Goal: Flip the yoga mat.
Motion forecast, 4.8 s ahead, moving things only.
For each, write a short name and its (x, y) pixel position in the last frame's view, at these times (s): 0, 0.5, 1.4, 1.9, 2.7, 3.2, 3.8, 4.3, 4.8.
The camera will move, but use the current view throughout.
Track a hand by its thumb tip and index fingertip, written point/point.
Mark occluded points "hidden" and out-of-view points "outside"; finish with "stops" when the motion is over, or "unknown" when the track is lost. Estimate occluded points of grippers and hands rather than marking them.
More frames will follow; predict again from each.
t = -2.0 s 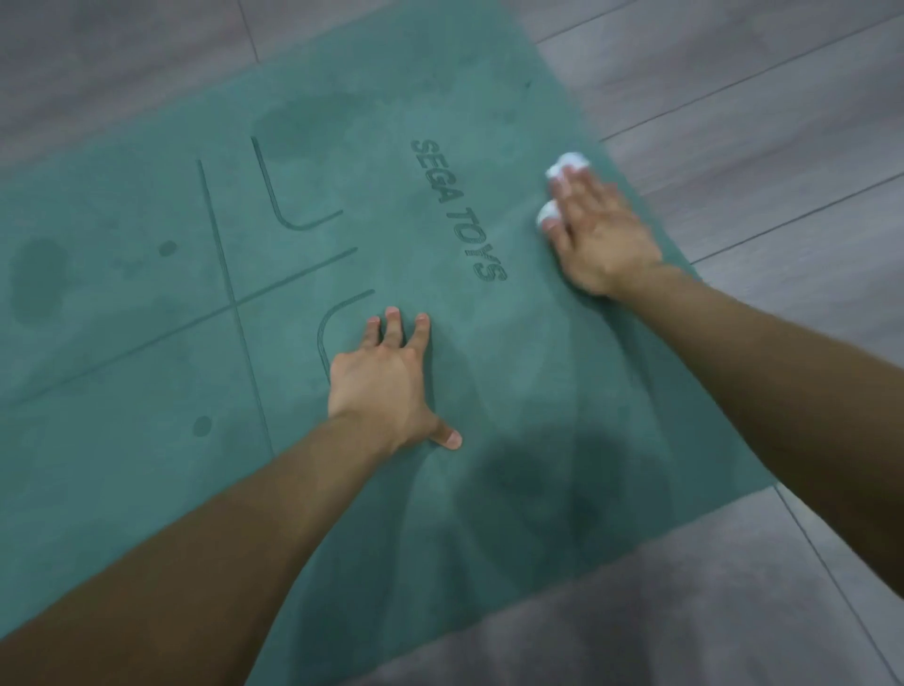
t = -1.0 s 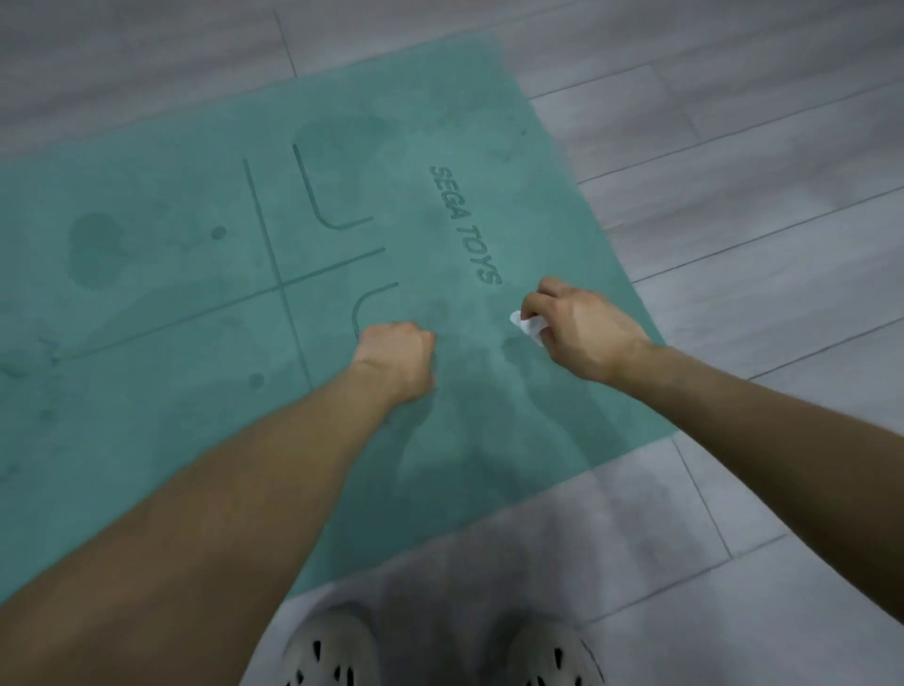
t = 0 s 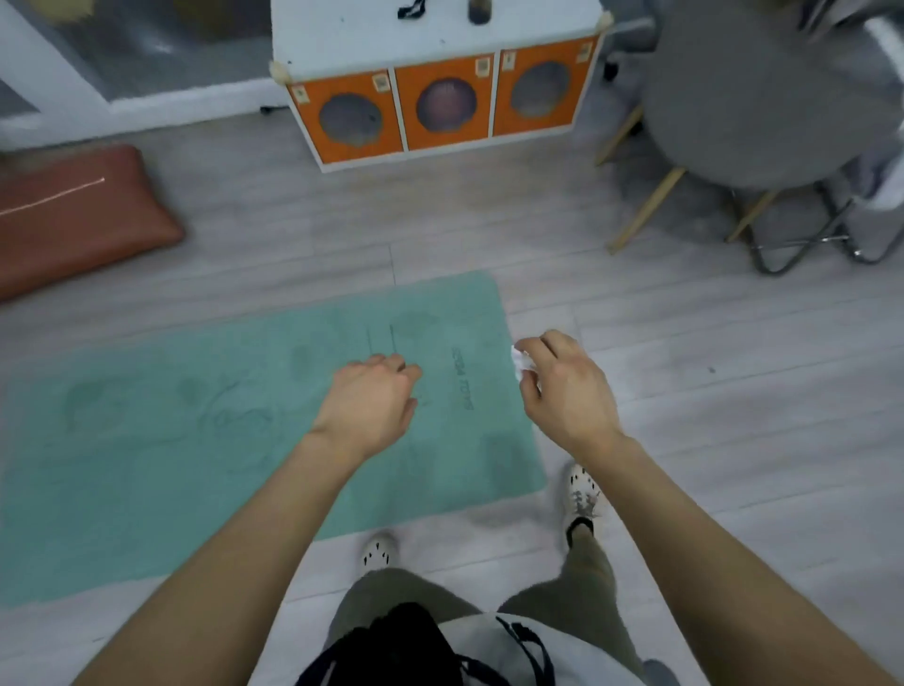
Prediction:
white wet wipe: (521, 361) (607, 242) (400, 43) (296, 99) (299, 148) (330, 137) (313, 159) (347, 234) (375, 326)
left hand: (416, 397)/(413, 376) (517, 292)/(497, 273) (391, 107)/(373, 113) (344, 149)/(334, 164) (341, 141)/(342, 163) (342, 137)/(345, 135) (333, 151)/(329, 149) (362, 230)/(361, 232) (384, 306)/(409, 308)
right hand: (533, 375)/(524, 355) (625, 245)/(612, 239) (408, 34)/(400, 39) (295, 87)/(294, 95) (287, 150)/(303, 152) (318, 144)/(329, 150) (292, 168)/(302, 169) (341, 235)/(340, 238) (374, 324)/(375, 334)

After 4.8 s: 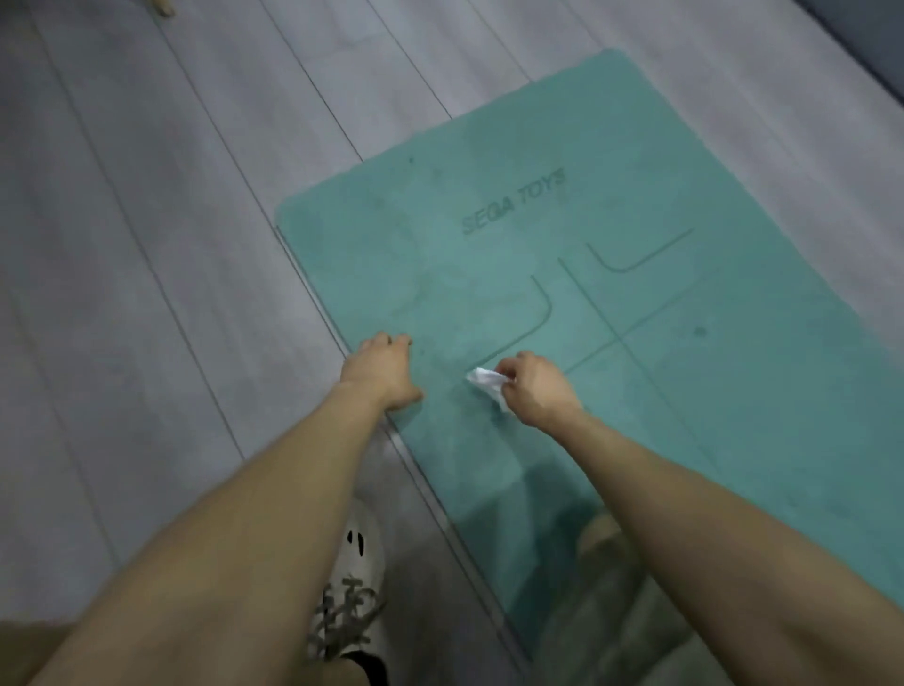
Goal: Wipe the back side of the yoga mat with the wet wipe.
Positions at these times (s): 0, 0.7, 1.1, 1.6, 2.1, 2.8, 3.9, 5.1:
white wet wipe: (489, 385) (490, 239) (483, 313) (456, 303) (446, 274) (471, 172) (387, 209) (370, 187)
left hand: (426, 395)/(403, 343) (479, 351)/(422, 256) (482, 353)/(427, 255) (479, 351)/(421, 255) (478, 353)/(423, 255) (435, 310)/(376, 220) (435, 303)/(370, 221) (431, 302)/(370, 220)
right hand: (497, 376)/(498, 386) (501, 242)/(502, 252) (499, 325)/(494, 323) (468, 314)/(469, 316) (459, 273)/(456, 274) (481, 178)/(475, 179) (396, 211)/(398, 219) (385, 195)/(383, 201)

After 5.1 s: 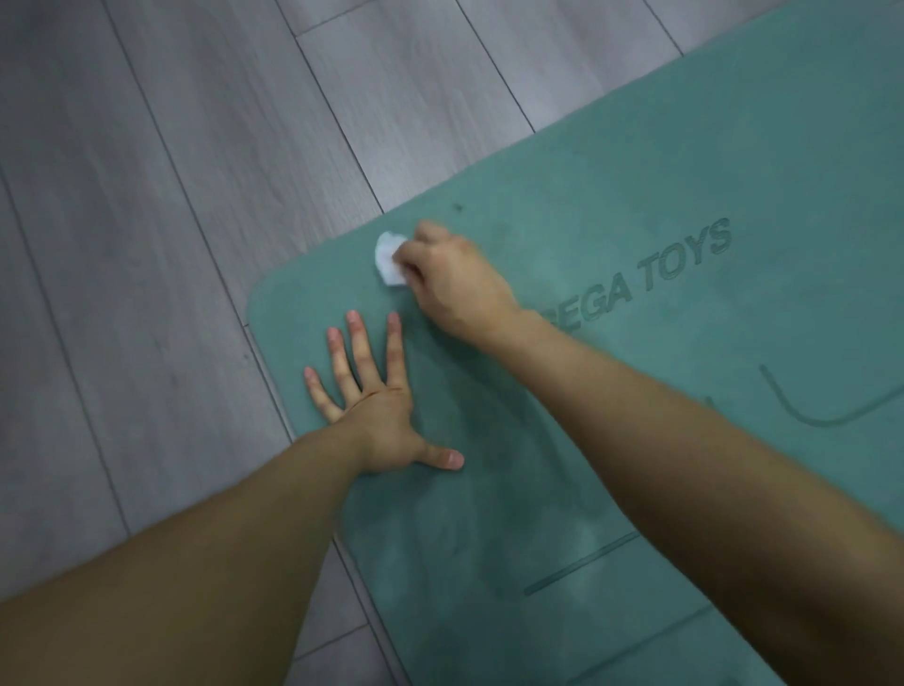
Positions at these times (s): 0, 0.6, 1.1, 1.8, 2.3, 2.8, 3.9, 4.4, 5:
white wet wipe: (391, 259) (552, 224) (556, 200) (434, 295) (440, 295) (416, 332) (423, 280) (435, 327) (411, 257)
left hand: (477, 470)/(389, 315) (476, 473)/(391, 315) (473, 472)/(392, 316) (473, 464)/(385, 311) (390, 314)/(412, 284) (385, 354)/(408, 338) (435, 314)/(420, 264) (451, 372)/(438, 316) (427, 294)/(412, 239)
right hand: (414, 273)/(411, 278) (558, 234)/(557, 228) (566, 209)/(565, 210) (496, 378)/(496, 336) stops

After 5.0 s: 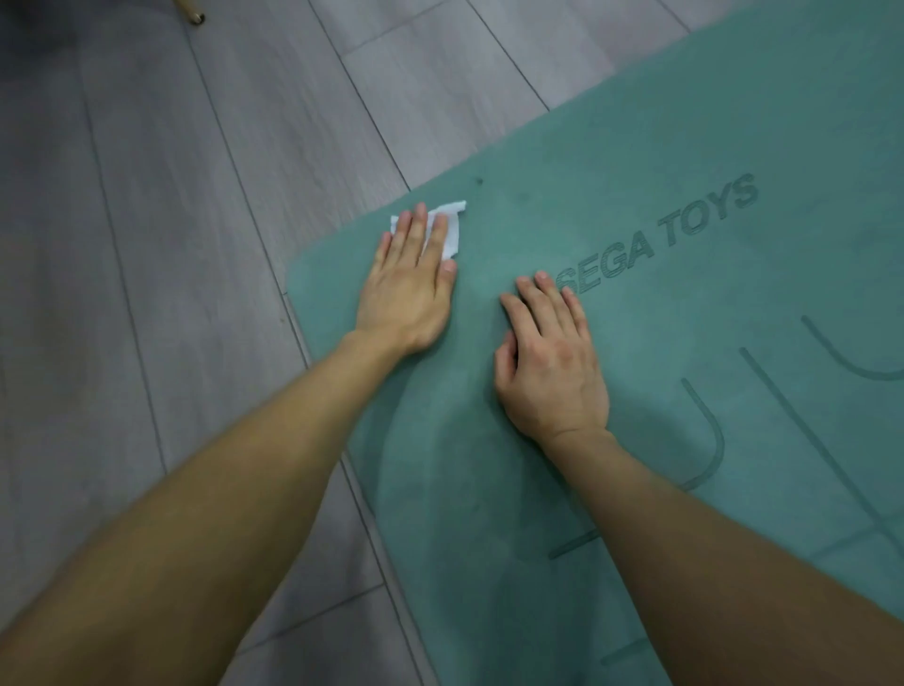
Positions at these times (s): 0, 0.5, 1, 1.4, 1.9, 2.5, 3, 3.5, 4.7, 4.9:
white wet wipe: (435, 229) (388, 252) (386, 274) (381, 305) (376, 248) (367, 301) (377, 308) (336, 337) (310, 239) (379, 186)
left hand: (449, 260)/(436, 214) (403, 276)/(387, 232) (401, 293)/(382, 249) (404, 332)/(379, 273) (391, 264)/(379, 220) (393, 345)/(369, 291) (364, 334)/(365, 288) (237, 454)/(257, 405) (342, 390)/(285, 263) (341, 391)/(280, 263)
right hand: (514, 334)/(516, 291) (515, 333)/(516, 293) (456, 321)/(463, 283) (441, 331)/(449, 282) (441, 331)/(448, 279) (443, 329)/(450, 280) (444, 330)/(450, 280) (447, 336)/(449, 307) (356, 255)/(365, 258) (435, 197)/(428, 201)

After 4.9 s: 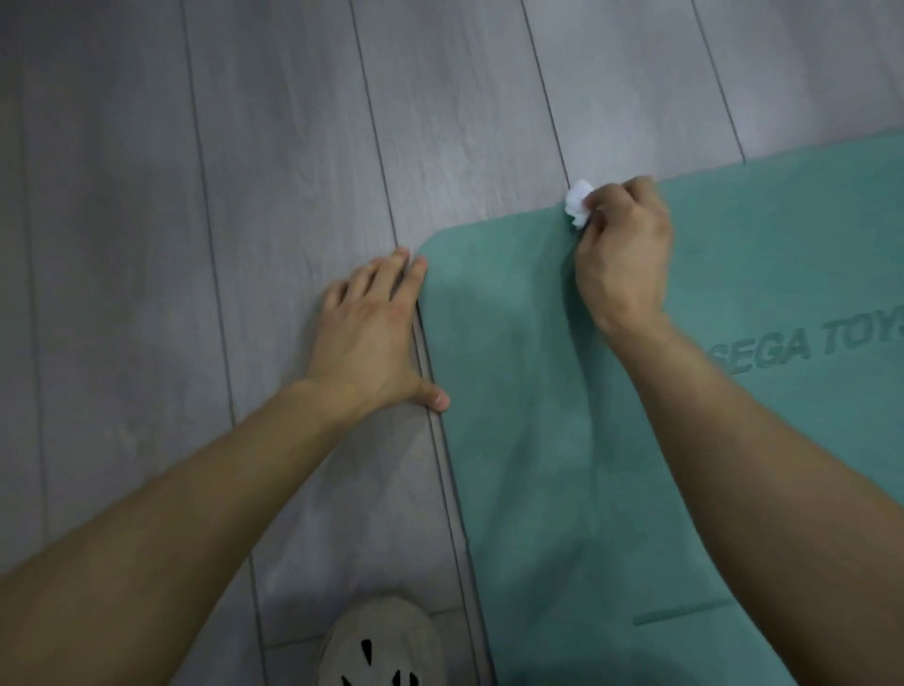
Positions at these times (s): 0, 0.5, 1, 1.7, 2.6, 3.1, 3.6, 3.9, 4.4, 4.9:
white wet wipe: (579, 202) (415, 255) (413, 252) (425, 405) (432, 476) (446, 571) (443, 486) (566, 372) (699, 362) (659, 379)
left hand: (460, 406)/(422, 243) (461, 405)/(406, 268) (454, 400)/(374, 306) (467, 466)/(391, 364) (339, 428)/(362, 371) (341, 429)/(371, 373) (368, 438)/(369, 421) (436, 458)/(433, 403) (469, 449)/(465, 385) (357, 404)/(385, 383)
right hand: (609, 220)/(593, 219) (450, 257)/(443, 257) (455, 241)/(443, 240) (466, 369)/(448, 363) (472, 437)/(454, 438) (490, 516)/(471, 512) (481, 439)/(466, 436) (573, 343)/(566, 334) (702, 347)/(693, 345) (651, 367)/(645, 351)

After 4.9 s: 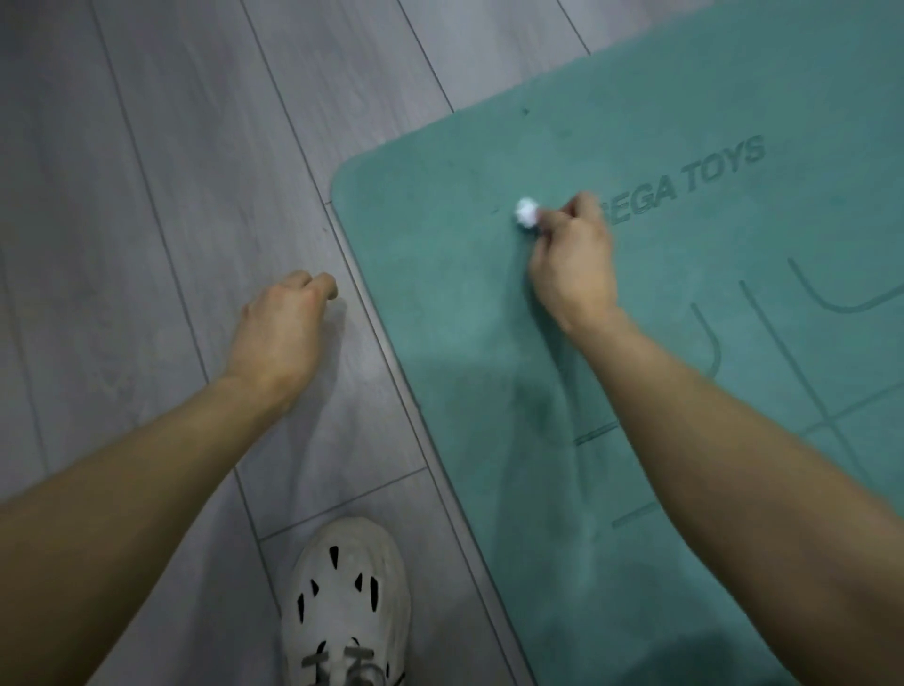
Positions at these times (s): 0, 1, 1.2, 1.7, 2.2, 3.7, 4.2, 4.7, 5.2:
white wet wipe: (527, 214) (490, 319) (623, 240) (532, 340) (490, 415) (644, 408) (545, 361) (471, 362) (582, 243)
left hand: (301, 315)/(323, 295) (429, 314)/(416, 305) (464, 381)/(449, 319) (490, 460)/(459, 315) (477, 459)/(473, 340) (473, 454)/(459, 388) (480, 455)/(407, 320) stops
right hand: (537, 225)/(536, 222) (481, 362)/(484, 319) (584, 275)/(611, 237) (506, 400)/(520, 340) (489, 474)/(480, 416) (615, 446)/(638, 396) (514, 405)/(538, 347) (488, 403)/(469, 353) (561, 277)/(577, 234)

